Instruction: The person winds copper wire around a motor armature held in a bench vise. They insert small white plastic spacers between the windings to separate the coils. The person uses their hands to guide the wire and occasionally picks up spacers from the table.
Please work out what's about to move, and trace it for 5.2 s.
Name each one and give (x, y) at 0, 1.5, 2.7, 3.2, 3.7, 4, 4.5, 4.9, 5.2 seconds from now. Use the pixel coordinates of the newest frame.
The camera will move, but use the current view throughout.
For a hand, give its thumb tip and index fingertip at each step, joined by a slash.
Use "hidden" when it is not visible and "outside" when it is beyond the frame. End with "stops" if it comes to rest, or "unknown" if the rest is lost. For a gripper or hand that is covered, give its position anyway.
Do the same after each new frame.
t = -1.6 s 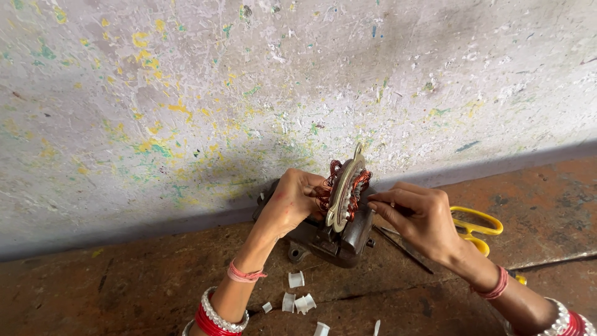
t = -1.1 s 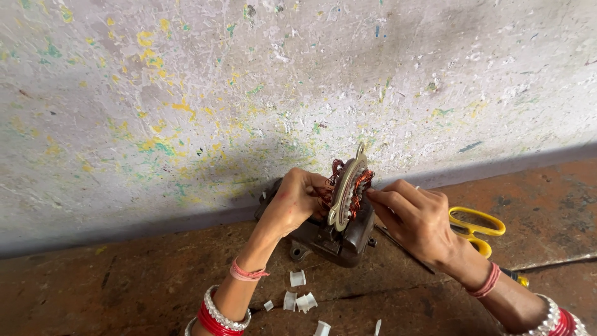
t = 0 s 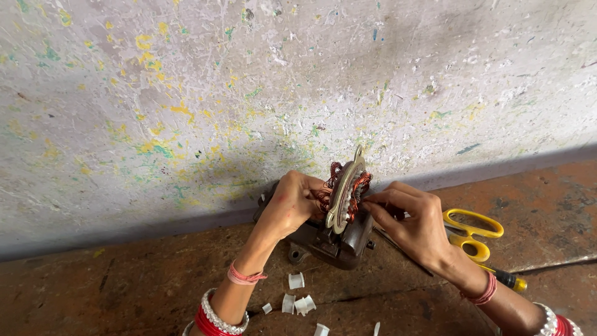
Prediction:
left hand: (331, 209)/(338, 201) (328, 207)/(337, 204) (338, 201)/(338, 198) (334, 201)/(341, 195) (329, 202)/(338, 190) (333, 200)/(338, 193) (335, 201)/(336, 195) (334, 196)/(338, 187) (336, 195)/(338, 188)
right hand: (372, 207)/(369, 200) (382, 211)/(370, 206) (374, 220)/(363, 216) (379, 221)/(362, 215) (382, 221)/(359, 210) (374, 219)/(363, 202) (382, 226)/(360, 213) (391, 220)/(359, 211) (389, 219)/(361, 210)

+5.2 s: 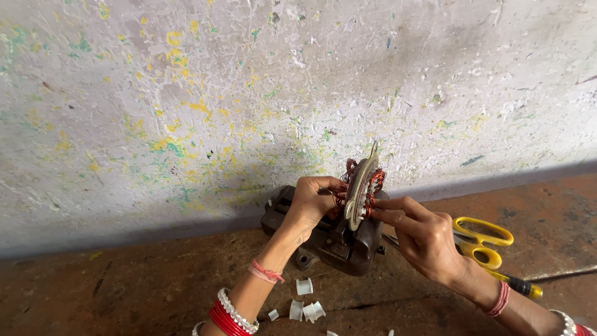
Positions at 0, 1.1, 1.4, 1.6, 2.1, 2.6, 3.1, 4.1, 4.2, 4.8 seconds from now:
left hand: (348, 198)/(351, 191) (335, 224)/(324, 221) (347, 236)/(330, 222) (363, 241)/(350, 216) (364, 234)/(351, 218) (364, 228)/(351, 225) (359, 227)/(345, 227) (363, 228)/(339, 216) (362, 228)/(338, 217) (364, 235)/(350, 216)
right hand: (404, 221)/(376, 212) (396, 228)/(372, 214) (400, 220)/(376, 208) (391, 217)/(378, 205) (396, 223)/(376, 211) (396, 229)/(372, 213) (403, 225)/(373, 214) (400, 219)/(377, 207) (401, 219)/(377, 207) (401, 225)/(375, 208)

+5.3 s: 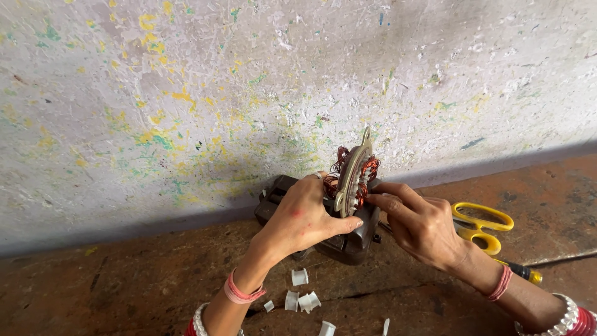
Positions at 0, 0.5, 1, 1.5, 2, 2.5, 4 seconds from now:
thin copper wire strand: hidden hidden hidden hidden (452, 297) (448, 280) (463, 299)
left hand: (359, 225)/(343, 205) (354, 229)/(336, 208) (395, 322)/(384, 285) (390, 265)/(401, 244) (411, 240)/(393, 246) (399, 220)/(378, 247) (345, 176)/(352, 171)
right hand: (394, 207)/(372, 194) (397, 206)/(373, 192) (399, 208)/(373, 193) (396, 209)/(371, 189) (394, 210)/(371, 190) (416, 208)/(374, 188) (392, 218)/(367, 186)

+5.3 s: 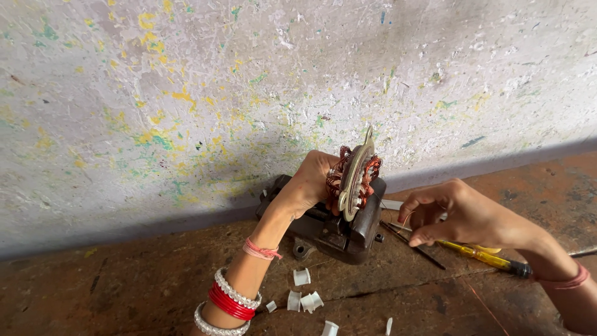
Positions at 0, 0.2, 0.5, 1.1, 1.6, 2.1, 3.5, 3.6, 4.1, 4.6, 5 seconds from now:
thin copper wire strand: (480, 301) (485, 300) (481, 295) (458, 302) (445, 292) (444, 294) (436, 293) (436, 293) (436, 295) (439, 296) (443, 302)
left hand: (354, 187)/(366, 176) (348, 195)/(363, 175) (353, 185)/(363, 176) (351, 182)/(360, 180) (354, 177)/(358, 181) (352, 182)/(357, 175) (336, 189)/(347, 178) (338, 190)/(348, 180) (340, 189)/(347, 181) (336, 191)/(345, 186) (341, 185)/(345, 182)
right hand: (414, 235)/(398, 214) (417, 226)/(399, 211) (401, 193)/(399, 194) (382, 188)/(381, 185) (383, 203)/(376, 195) (379, 205)/(371, 198) (383, 209)/(370, 199) (383, 209)/(370, 199) (380, 209)/(369, 202) (381, 213)/(369, 201) (387, 201)/(376, 187)

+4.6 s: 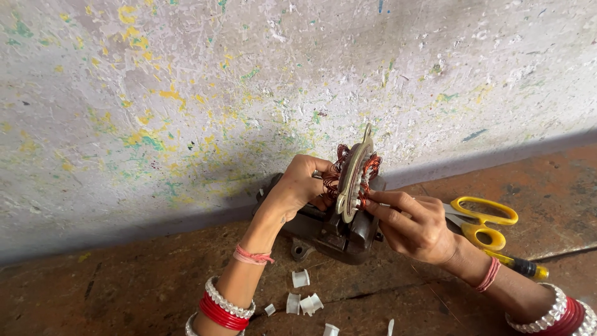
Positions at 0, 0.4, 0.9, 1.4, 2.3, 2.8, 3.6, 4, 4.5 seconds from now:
thin copper wire strand: (442, 301) (446, 305) (447, 303) (452, 304) (448, 303) (453, 302) (459, 296) (458, 303) (450, 296)
right hand: (382, 214)/(369, 202) (388, 201)/(375, 186) (393, 204)/(378, 191) (378, 201)/(376, 190) (371, 205)/(373, 194) (373, 205)/(372, 194) (387, 197)/(372, 185) (389, 197)/(376, 186) (380, 203)/(379, 192)

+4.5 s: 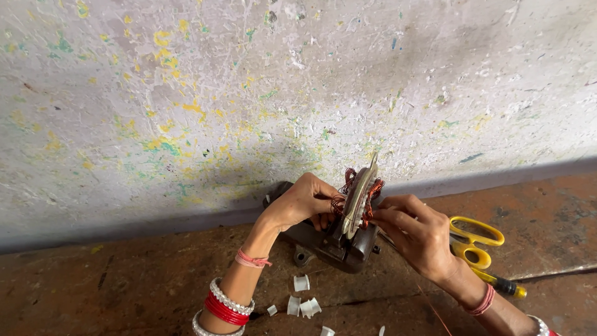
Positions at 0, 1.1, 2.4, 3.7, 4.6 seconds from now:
thin copper wire strand: (435, 310) (434, 322) (443, 319) (432, 283) hidden
left hand: (340, 209)/(348, 203) (338, 207)/(343, 205) (336, 208)/(344, 204) (382, 241)/(386, 225) (399, 243)/(393, 216)
right hand: (377, 220)/(377, 210) (381, 226)/(367, 213) (385, 218)/(372, 207) (386, 225)/(371, 206) (432, 224)/(425, 229)

